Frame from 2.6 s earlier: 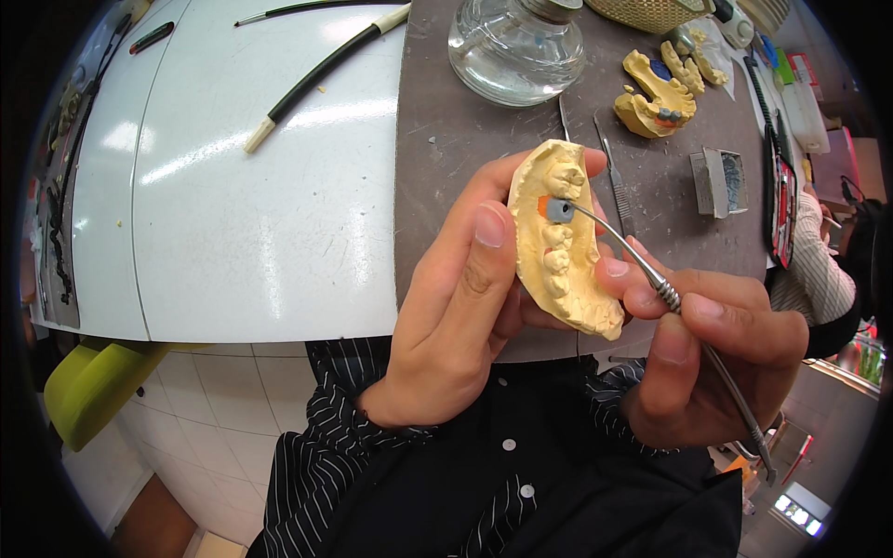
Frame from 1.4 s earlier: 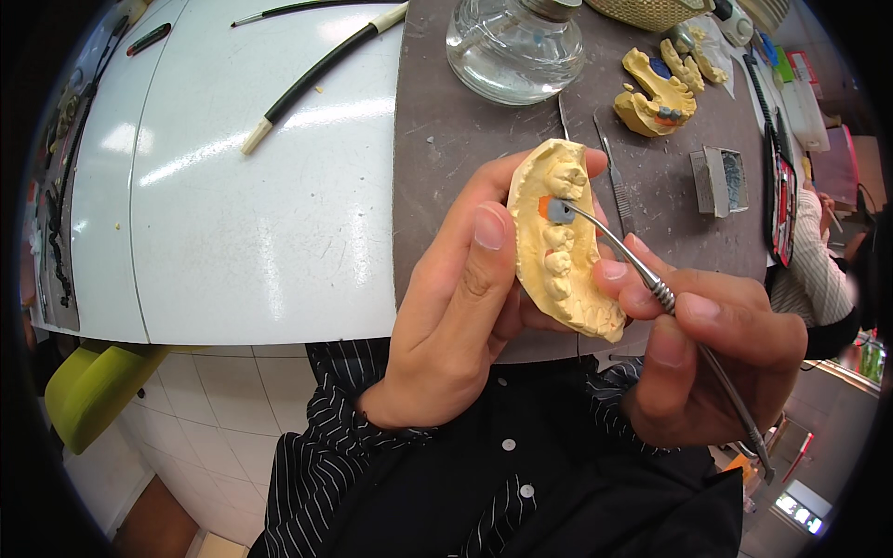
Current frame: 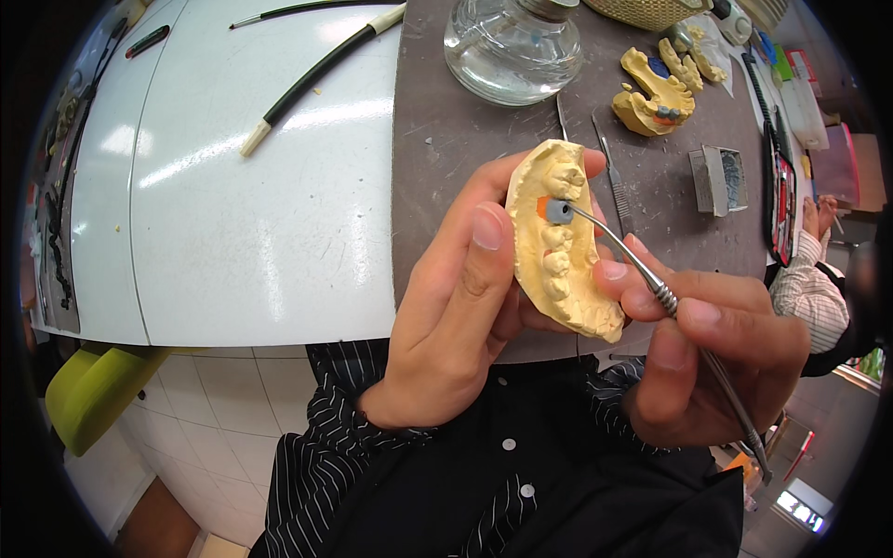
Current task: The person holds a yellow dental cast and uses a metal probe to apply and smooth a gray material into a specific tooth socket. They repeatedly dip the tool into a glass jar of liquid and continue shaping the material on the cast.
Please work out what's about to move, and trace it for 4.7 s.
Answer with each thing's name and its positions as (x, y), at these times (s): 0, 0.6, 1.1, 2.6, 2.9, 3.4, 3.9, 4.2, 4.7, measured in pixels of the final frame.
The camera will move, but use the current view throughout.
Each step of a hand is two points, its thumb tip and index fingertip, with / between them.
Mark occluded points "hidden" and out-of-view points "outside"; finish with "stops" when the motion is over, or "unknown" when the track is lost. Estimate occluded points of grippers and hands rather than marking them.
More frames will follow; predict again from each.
yellow dental cast with one gray tooth: (561, 243) (550, 265) (581, 315) (552, 228) (555, 231) (550, 231) stops
metal probe with ribbed grip: (687, 326) (753, 72) (736, 61) (713, 299) (712, 294) (709, 297) stops
left hand: (481, 175)/(568, 160) (461, 257)/(541, 160) (503, 354)/(573, 200) (457, 173)/(549, 145) (465, 182)/(558, 154) (459, 183)/(553, 150) (456, 183)/(552, 151) stops
right hand: (675, 336)/(697, 305) (721, 40)/(701, 20) (714, 38)/(697, 25) (692, 325)/(708, 277) (684, 313)/(709, 268) (687, 310)/(710, 267) (689, 304)/(707, 259) stops

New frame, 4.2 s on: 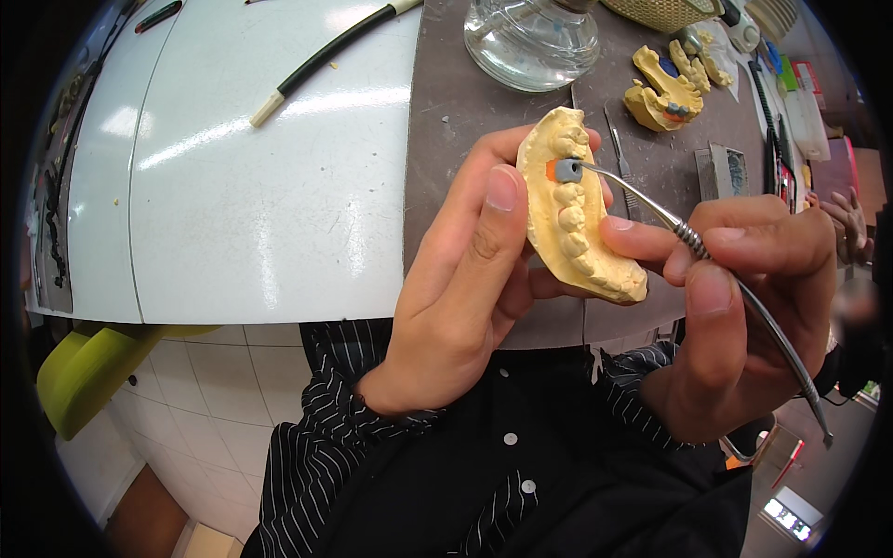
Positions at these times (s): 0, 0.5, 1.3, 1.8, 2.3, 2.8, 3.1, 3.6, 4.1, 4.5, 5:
metal probe with ribbed grip: (727, 273) (724, 275) (730, 287) (724, 286) (722, 277) (729, 288) (727, 278) (731, 278) (732, 286) (731, 285) (670, 263)
right hand: (714, 281)/(729, 234) (716, 283)/(725, 236) (723, 295)/(734, 252) (711, 290)/(725, 249) (708, 285)/(729, 236) (716, 291)/(733, 248) (709, 284)/(731, 235) (721, 277)/(736, 235) (722, 286)/(735, 244) (724, 288)/(736, 245) (748, 316)/(765, 267)

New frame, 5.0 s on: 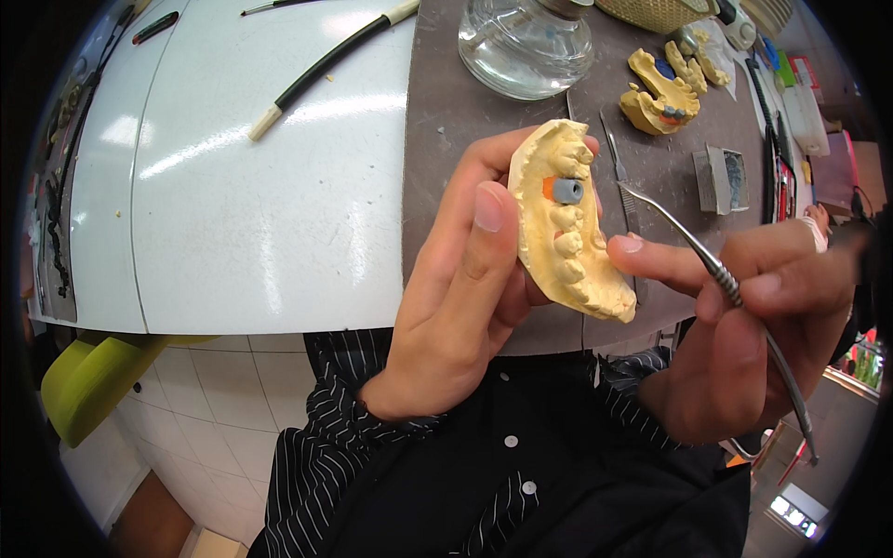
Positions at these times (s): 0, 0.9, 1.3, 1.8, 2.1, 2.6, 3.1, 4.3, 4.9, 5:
yellow dental cast with one gray tooth: (564, 226) (339, 281) (184, 252) (99, 284) (115, 366) (136, 376) (144, 307) (306, 161) (388, 287) (416, 315)
metal probe with ribbed grip: (662, 266) (574, 242) (459, 208) hidden hidden hidden (489, 213) (477, 169) (625, 223) (724, 247)
long blue and clear plastic packet: hidden outside outside outside outside hidden (845, 249) hidden hidden hidden
left hand: (474, 160)/(553, 144) (228, 298)/(333, 182) (134, 291)/(168, 200) (79, 327)/(86, 253) (108, 397)/(100, 340) (126, 412)/(118, 346) (111, 362)/(125, 244) (198, 206)/(283, 83) (305, 394)/(326, 147) (340, 427)/(339, 163)
right hand: (738, 317)/(754, 268) (574, 234)/(551, 196) (554, 261)/(475, 174) outside outside unknown

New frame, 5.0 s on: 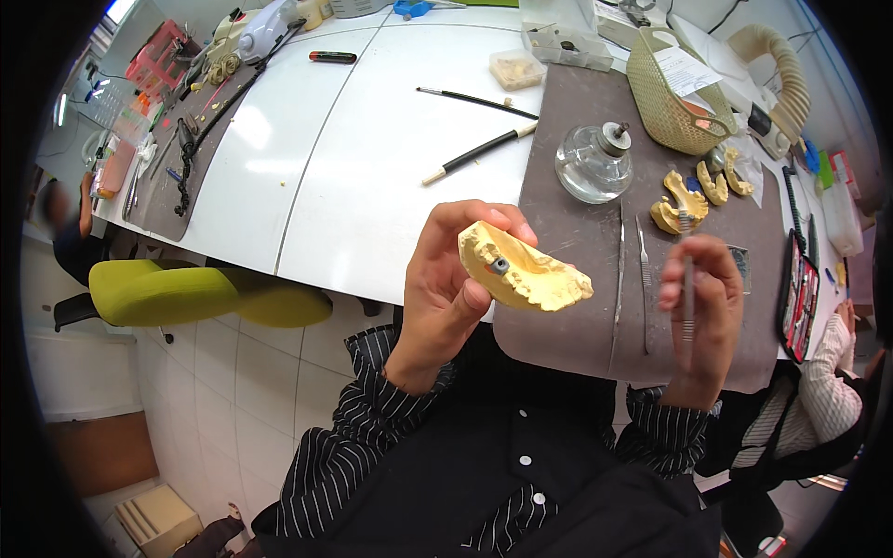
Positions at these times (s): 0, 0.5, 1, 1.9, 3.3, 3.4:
yellow dental cast with one gray tooth: (520, 272) (570, 280) (599, 275) (581, 273) (575, 282) (575, 282)
metal probe with ribbed grip: (688, 293) (770, 214) (701, 201) (685, 204) stops
left hand: (481, 301)/(499, 211) (542, 299)/(549, 231) (571, 263)/(587, 237) (542, 239)/(582, 229) (531, 237)/(588, 237) (533, 238)/(587, 237)
right hand: (694, 270)/(683, 236) (796, 246)/(771, 197) (689, 189)/(692, 170) (667, 194)/(674, 173) unknown

